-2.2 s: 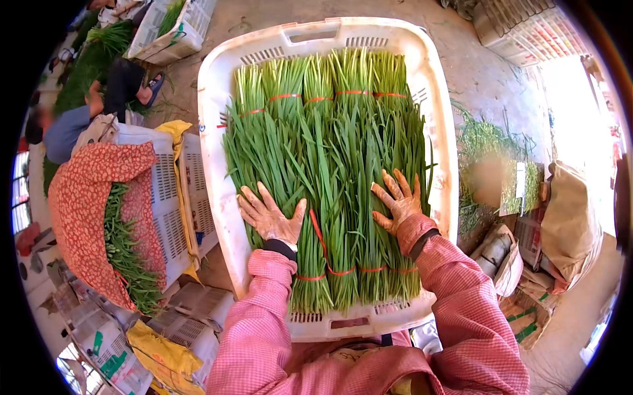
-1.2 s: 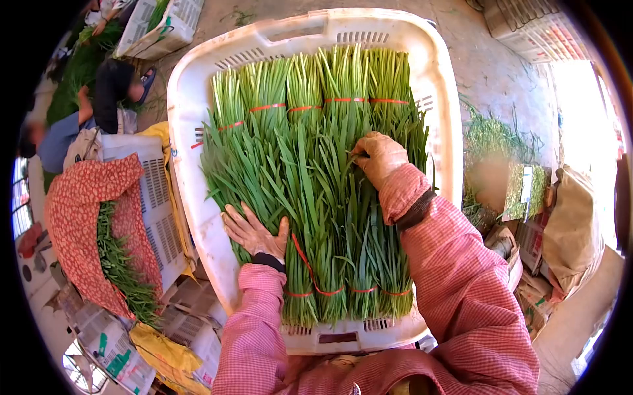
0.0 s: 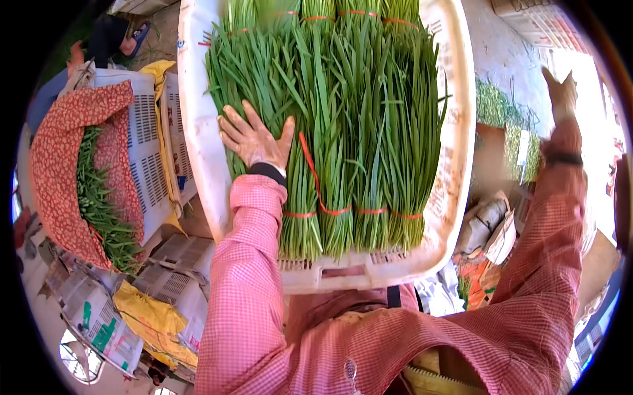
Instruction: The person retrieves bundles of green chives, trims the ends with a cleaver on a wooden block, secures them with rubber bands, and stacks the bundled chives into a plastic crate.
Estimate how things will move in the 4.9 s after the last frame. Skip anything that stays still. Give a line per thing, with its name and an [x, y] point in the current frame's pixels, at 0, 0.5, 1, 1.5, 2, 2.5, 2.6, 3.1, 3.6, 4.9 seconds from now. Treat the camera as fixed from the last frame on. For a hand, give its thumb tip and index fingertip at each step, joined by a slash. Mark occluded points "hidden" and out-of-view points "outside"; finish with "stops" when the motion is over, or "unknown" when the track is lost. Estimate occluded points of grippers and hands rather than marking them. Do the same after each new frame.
left hand: [286, 118]/[242, 100] [310, 200]/[252, 201] [313, 210]/[253, 202] [313, 212]/[285, 190] [338, 214]/[294, 184] [317, 169]/[308, 169] [314, 171]/[304, 170] [294, 183]/[286, 170] [302, 206]/[289, 183] [346, 186]/[357, 156]
right hand: [547, 65]/[570, 67] [381, 216]/[403, 178] [376, 215]/[397, 182] [319, 208]/[321, 205] [509, 240]/[519, 228] [426, 274]/[440, 258] [428, 267]/[442, 252] [324, 203]/[322, 194] [510, 244]/[506, 226] [371, 204]/[401, 159]

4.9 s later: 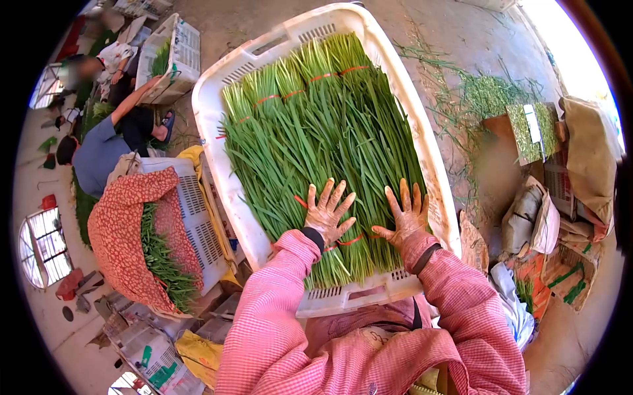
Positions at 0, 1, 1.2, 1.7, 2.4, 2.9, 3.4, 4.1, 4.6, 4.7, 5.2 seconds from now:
chive bundle with red band: hidden hidden hidden hidden hidden hidden [545, 319] [542, 310] [532, 301] [541, 300] [593, 270]
left hand: [352, 220]/[353, 193] [352, 217]/[353, 192] [350, 216]/[351, 192] [360, 176]/[356, 155] [464, 154]/[453, 128] [546, 204]/[542, 192] [542, 220]/[538, 208] [548, 248]/[545, 237] [545, 255]/[542, 242] [550, 259]/[548, 246] [588, 267]/[584, 256]
right hand: [374, 229]/[387, 185] [491, 36]/[471, 23] [541, 178]/[550, 165] [407, 356]/[411, 350] [466, 339]/[463, 336] [463, 321]/[458, 319] [510, 316]/[505, 315] [537, 292]/[537, 290] [525, 299]/[528, 297] [532, 300]/[537, 297] [575, 281]/[577, 266]

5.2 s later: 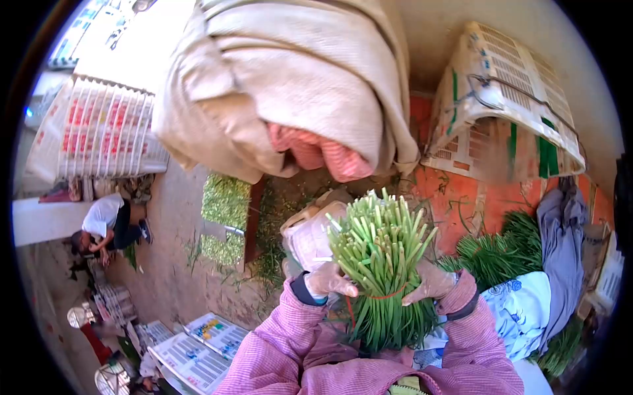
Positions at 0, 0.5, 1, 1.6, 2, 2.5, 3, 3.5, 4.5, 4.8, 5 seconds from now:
chive bundle with red band: [384, 276] [145, 284] [194, 253] [198, 261] [198, 257] [198, 257] [198, 257] [179, 256] [131, 381] [124, 391] outside
steel cleaver: [217, 231] [217, 231] [211, 228] [196, 235] [209, 235] [212, 235] stops
left hand: [349, 298]/[366, 242] [174, 279]/[169, 264] [223, 257]/[206, 245] [230, 246]/[217, 242] [229, 246]/[217, 242] [227, 246]/[217, 241] [228, 246]/[216, 241] [200, 261]/[193, 253] outside/[168, 376] outside/[162, 383] outside/[162, 384]
right hand: [400, 306]/[394, 259] [217, 281]/[218, 262] [238, 238]/[231, 223] [216, 243]/[217, 238] [226, 242]/[231, 240] [228, 241]/[233, 240] [231, 240]/[238, 240] [207, 279]/[212, 251] [139, 357]/[137, 352] [108, 352]/[93, 338] [122, 362]/[116, 356]

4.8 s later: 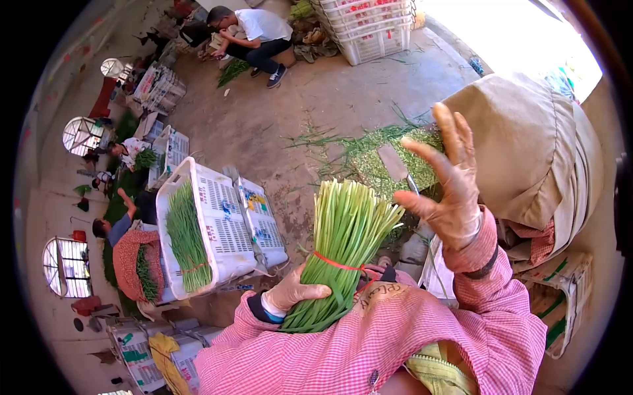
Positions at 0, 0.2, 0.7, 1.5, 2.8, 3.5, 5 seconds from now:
chive bundle with red band: [338, 257] [313, 255] [224, 220] [199, 216] [204, 257] [156, 269] [176, 275]
left hand: [328, 292]/[344, 265] [308, 290]/[317, 261] [226, 226]/[217, 203] [212, 232]/[192, 209] [188, 282]/[210, 255] [155, 287]/[158, 264] [165, 292]/[177, 259]
right hand: [404, 188]/[416, 151] [334, 196]/[341, 183] [228, 207]/[238, 166] [183, 218]/[207, 181] [278, 101]/[268, 92] [196, 235]/[195, 228] [218, 208]/[218, 207]

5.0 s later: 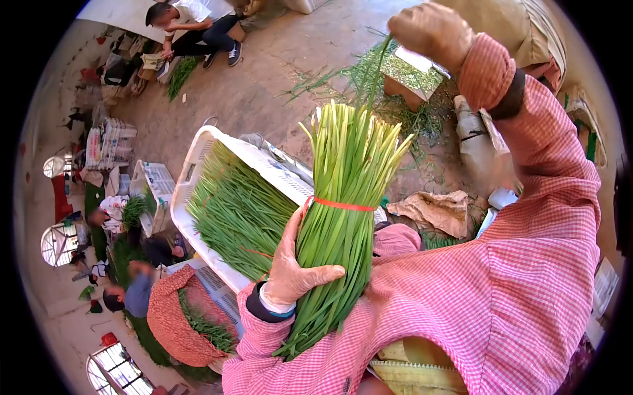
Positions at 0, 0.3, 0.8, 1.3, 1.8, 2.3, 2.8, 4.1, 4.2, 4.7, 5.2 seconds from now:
chive bundle with red band: [338, 225] [300, 204] [274, 167] [268, 193] [266, 217] [275, 220] [275, 214] [231, 209] [234, 224] [190, 262] [182, 286]
left hand: [343, 270]/[312, 204] [306, 207]/[265, 165] [247, 169]/[254, 144] [236, 203]/[249, 184] [239, 222]/[255, 206] [255, 206]/[252, 192] [256, 206]/[254, 189] [264, 238]/[219, 221] [255, 268]/[221, 231] [179, 273]/[170, 239] [153, 295]/[151, 283]
right hand: [410, 36]/[412, 33] [386, 113]/[392, 82] [234, 102]/[236, 107] [355, 174]/[341, 162] [316, 242]/[316, 234] [364, 208]/[372, 200] [349, 200]/[347, 204] [223, 231]/[225, 174] [212, 231]/[210, 182] [197, 275]/[176, 211] [329, 191]/[330, 193]

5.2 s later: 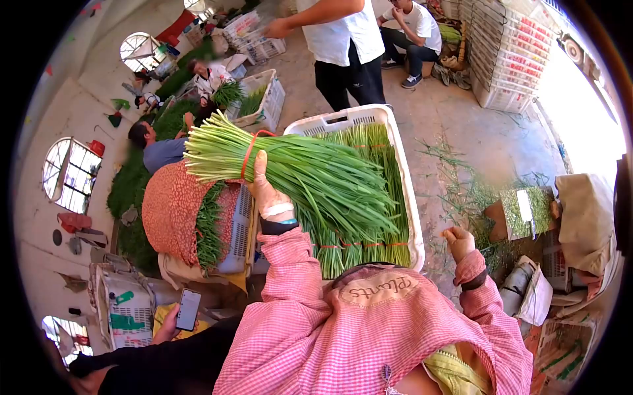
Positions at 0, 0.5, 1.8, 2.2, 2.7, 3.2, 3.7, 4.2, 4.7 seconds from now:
chive bundle with red band: [295, 178] [282, 186] [318, 205] [361, 195] [361, 169] [370, 145] [394, 112] [389, 95] [391, 100]
left hand: [263, 153]/[264, 144] [261, 178]/[264, 158] [302, 194]/[293, 184] [317, 190]/[317, 177] [319, 162]/[322, 151] [357, 139]/[339, 135] [388, 104]/[365, 105] [405, 90]/[373, 95] [390, 90]/[371, 97]
right hand: [443, 233]/[440, 235] [336, 206]/[339, 199] [398, 163]/[395, 113] [464, 206]/[463, 205] [436, 173]/[425, 166] [457, 121]/[443, 105] [458, 121]/[459, 120] [442, 86]/[452, 93] [483, 98]/[488, 101]

